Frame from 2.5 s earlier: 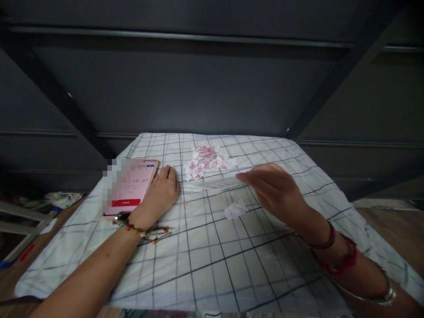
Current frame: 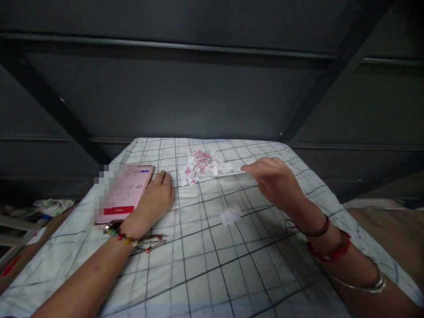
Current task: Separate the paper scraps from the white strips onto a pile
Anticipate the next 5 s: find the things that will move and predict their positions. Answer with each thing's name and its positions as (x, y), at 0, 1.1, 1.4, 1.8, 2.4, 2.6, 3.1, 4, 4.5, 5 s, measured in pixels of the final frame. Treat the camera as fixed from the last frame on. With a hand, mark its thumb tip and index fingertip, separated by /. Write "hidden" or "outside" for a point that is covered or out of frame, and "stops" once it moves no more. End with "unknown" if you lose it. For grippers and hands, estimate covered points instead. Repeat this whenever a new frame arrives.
white paper card with barcode: (225, 174) (236, 173) (239, 169) (232, 173) (229, 171) (238, 169) (227, 169) (219, 178) (232, 181) (228, 191)
right hand: (259, 171)/(241, 173) (271, 169)/(251, 171) (267, 167)/(250, 168) (265, 172)/(246, 173) (264, 171)/(247, 171) (266, 169)/(249, 169) (258, 172)/(241, 172) (255, 175)/(237, 177) (257, 170)/(245, 177) (264, 181)/(246, 183)

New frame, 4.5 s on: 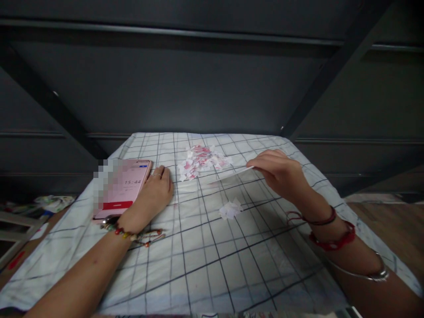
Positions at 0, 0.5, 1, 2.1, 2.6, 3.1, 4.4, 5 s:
white paper card with barcode: (231, 175) (227, 185) (227, 189) (230, 187) (228, 185) (228, 177) (233, 170) (238, 169)
right hand: (257, 164)/(244, 171) (263, 174)/(245, 177) (263, 176)/(247, 184) (258, 176)/(246, 184) (256, 175)/(241, 182) (257, 170)/(242, 173) (265, 164)/(249, 169) (271, 162)/(253, 165)

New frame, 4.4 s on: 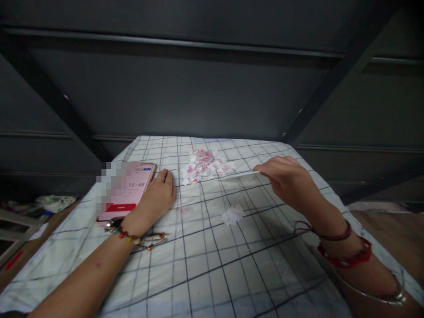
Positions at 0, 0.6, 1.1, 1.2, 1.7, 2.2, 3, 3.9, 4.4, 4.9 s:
white paper card with barcode: (237, 176) (242, 174) (251, 170) (251, 168) (251, 171) (254, 168) (239, 172) (240, 174) (236, 180) (238, 186)
right hand: (269, 171)/(253, 174) (276, 168)/(258, 171) (273, 167)/(261, 167) (275, 165)/(263, 165) (278, 166)/(264, 168) (280, 165)/(266, 166) (271, 170)/(253, 171) (269, 170)/(255, 174) (273, 175)/(255, 177) (274, 177)/(257, 182)

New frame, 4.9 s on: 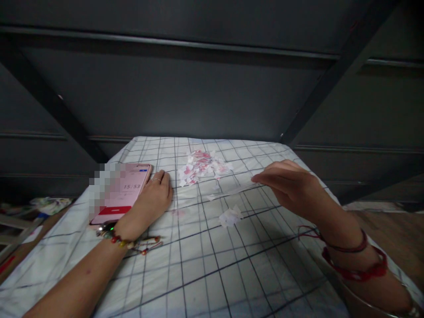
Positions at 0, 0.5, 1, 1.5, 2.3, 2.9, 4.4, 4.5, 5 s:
white paper card with barcode: (235, 188) (232, 175) (237, 189) (249, 198) (235, 192) (224, 194) (216, 182) (218, 183) (214, 184)
right hand: (270, 178)/(254, 184) (268, 172)/(251, 176) (268, 175)/(254, 184) (274, 179)/(264, 187) (267, 178)/(252, 185) (254, 183)/(240, 188) (253, 179)/(235, 180) (252, 180)/(236, 182) (248, 180)/(232, 182)

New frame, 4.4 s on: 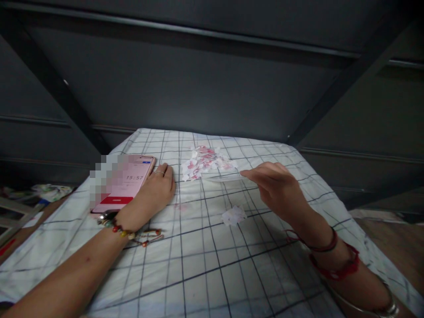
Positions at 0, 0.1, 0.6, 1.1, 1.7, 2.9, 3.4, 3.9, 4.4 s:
white paper card with barcode: (222, 178) (224, 179) (221, 179) (223, 181) (238, 172) (218, 178) (219, 181) (226, 175) (220, 176)
right hand: (261, 177)/(242, 177) (261, 178)/(243, 178) (256, 178)/(240, 178) (260, 180)/(240, 179) (270, 172)/(252, 170) (255, 178)/(237, 184) (256, 180)/(237, 183) (261, 176)/(245, 176) (256, 175)/(238, 177)

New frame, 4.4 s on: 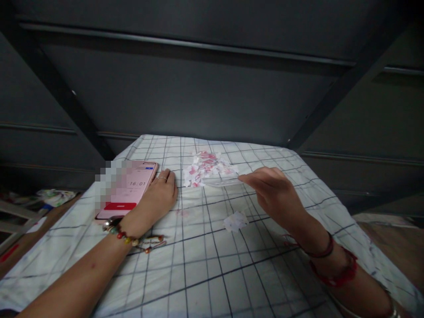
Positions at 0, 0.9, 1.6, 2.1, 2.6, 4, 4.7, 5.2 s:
white paper card with barcode: (221, 182) (230, 184) (226, 191) (220, 201) (222, 187) (220, 186) (216, 195) (213, 190)
right hand: (256, 181)/(239, 183) (271, 180)/(251, 183) (261, 184)/(243, 188) (255, 189)/(240, 194) (259, 183)/(243, 187) (254, 185)/(235, 188) (251, 189)/(231, 191) (247, 189)/(228, 191)

